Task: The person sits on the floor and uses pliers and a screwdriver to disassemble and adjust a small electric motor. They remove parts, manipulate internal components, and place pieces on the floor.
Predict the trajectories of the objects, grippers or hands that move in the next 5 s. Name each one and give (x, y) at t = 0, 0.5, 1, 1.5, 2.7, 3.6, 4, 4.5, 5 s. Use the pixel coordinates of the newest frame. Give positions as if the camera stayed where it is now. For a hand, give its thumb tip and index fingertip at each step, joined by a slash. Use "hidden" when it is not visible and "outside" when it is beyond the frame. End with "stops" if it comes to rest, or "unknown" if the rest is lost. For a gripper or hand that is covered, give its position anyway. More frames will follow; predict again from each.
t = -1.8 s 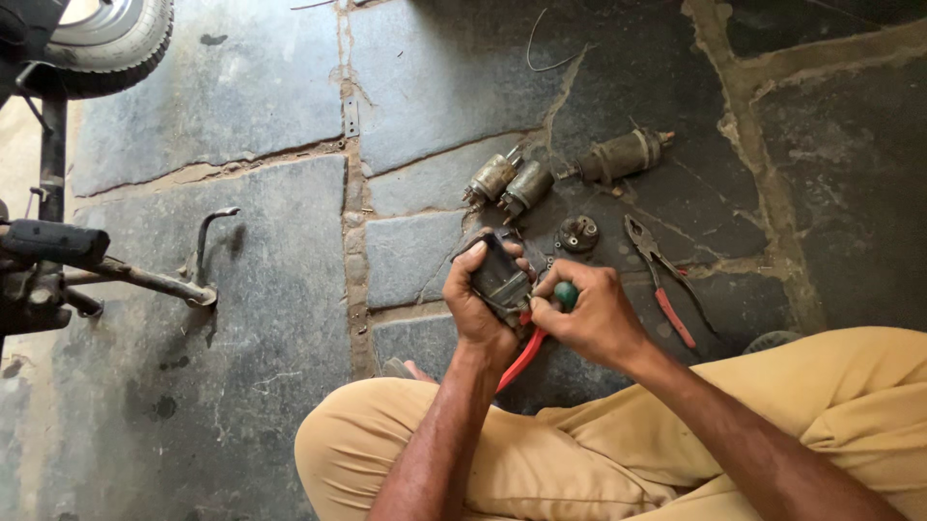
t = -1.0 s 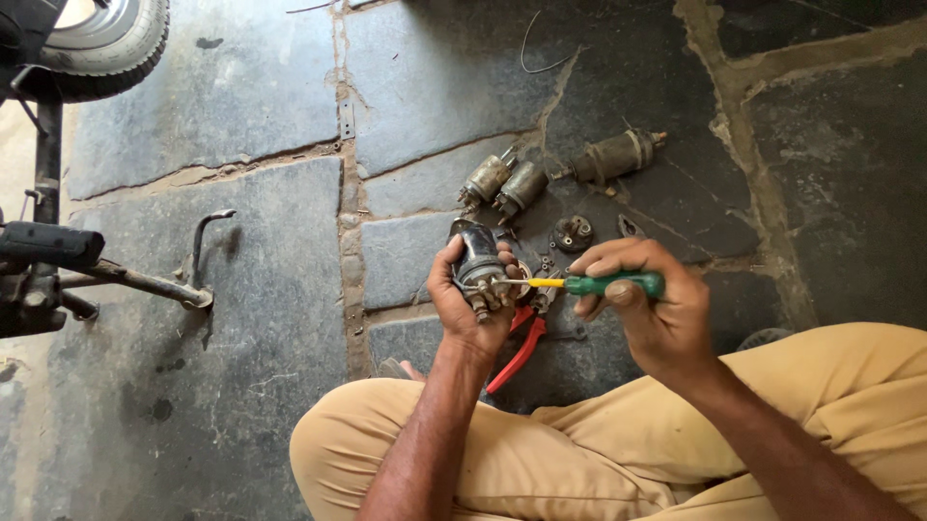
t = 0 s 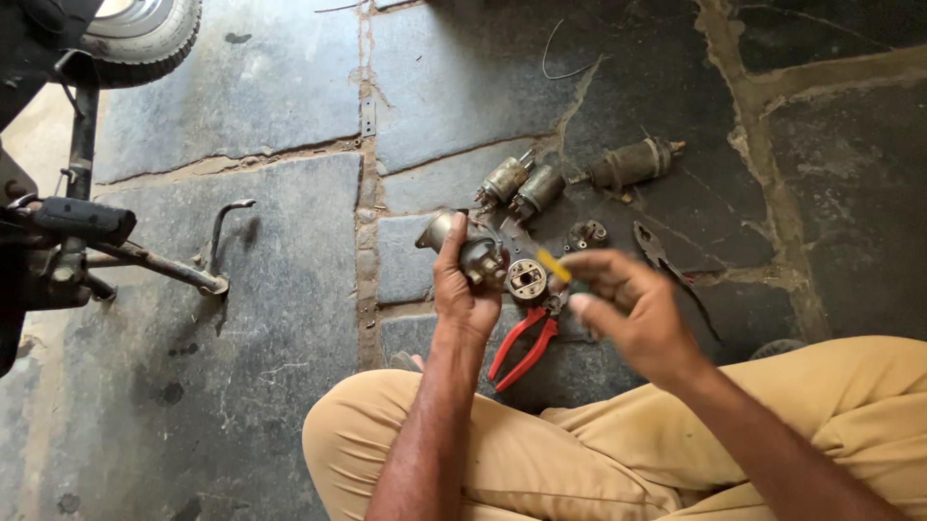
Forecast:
dark metal starter solenoid: (466, 247) (471, 252) (470, 252) (470, 253) (478, 255) (482, 257) (475, 261) (472, 253) (468, 257)
green and yellow screwdriver: (561, 274) (538, 311) (540, 313) (540, 313) (541, 312) (540, 317) (548, 315) (538, 309) (543, 322)
left hand: (455, 222)/(464, 228) (453, 223)/(468, 227) (453, 223)/(467, 229) (453, 223)/(467, 228) (470, 230)/(484, 237) (477, 235)/(494, 242) (469, 233)/(481, 244) (463, 228)/(473, 234) (455, 232)/(475, 236)
right hand: (575, 301)/(564, 266) (539, 329)/(531, 300) (544, 325)/(532, 306) (546, 324)/(532, 305) (546, 313)/(525, 297) (540, 322)/(526, 296) (546, 329)/(528, 283) (546, 331)/(527, 286) (552, 313)/(527, 325)

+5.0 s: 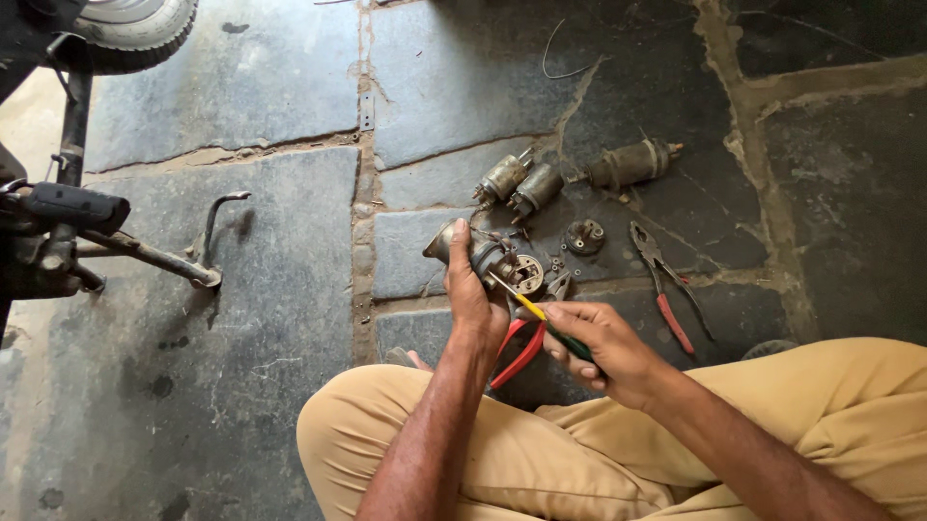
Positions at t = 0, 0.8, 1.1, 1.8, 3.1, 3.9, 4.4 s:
dark metal starter solenoid: (471, 252) (473, 247) (474, 247) (491, 251) (477, 252) stops
left hand: (459, 226)/(479, 232) (463, 223)/(477, 230) (468, 225)/(475, 231) (483, 220)/(500, 232) (454, 225)/(480, 231) (475, 224)/(488, 227) (473, 223)/(494, 228)
right hand: (555, 310)/(528, 321) (544, 325)/(523, 303) (542, 321)/(537, 284) (555, 321)/(546, 294) (559, 317)/(527, 320) (547, 328)/(542, 298) (572, 307)/(541, 309)

